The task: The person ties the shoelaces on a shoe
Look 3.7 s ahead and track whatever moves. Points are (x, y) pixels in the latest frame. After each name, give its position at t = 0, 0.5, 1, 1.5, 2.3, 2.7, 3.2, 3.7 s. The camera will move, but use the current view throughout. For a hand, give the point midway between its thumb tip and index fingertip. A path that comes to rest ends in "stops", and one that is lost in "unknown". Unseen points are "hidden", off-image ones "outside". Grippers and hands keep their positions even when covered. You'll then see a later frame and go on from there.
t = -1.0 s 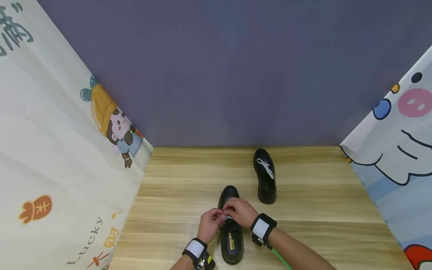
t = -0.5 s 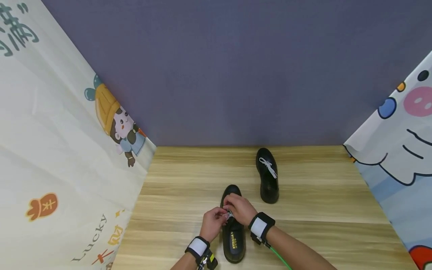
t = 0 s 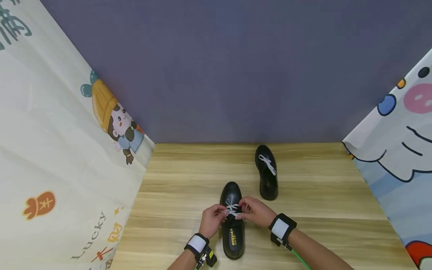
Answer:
black leather shoe: (232, 221) (232, 221) (232, 221) (232, 221) (233, 216) (233, 203) (235, 186) (238, 173)
white shoelace: (232, 211) (232, 213) (232, 213) (236, 213) (233, 210) (233, 198) (235, 182) (238, 169)
left hand: (230, 213) (227, 215) (225, 215) (239, 219) (249, 230) (248, 216) (249, 198) (251, 185)
right hand: (239, 213) (242, 217) (242, 218) (255, 204) (262, 195) (266, 192) (267, 193) (270, 195)

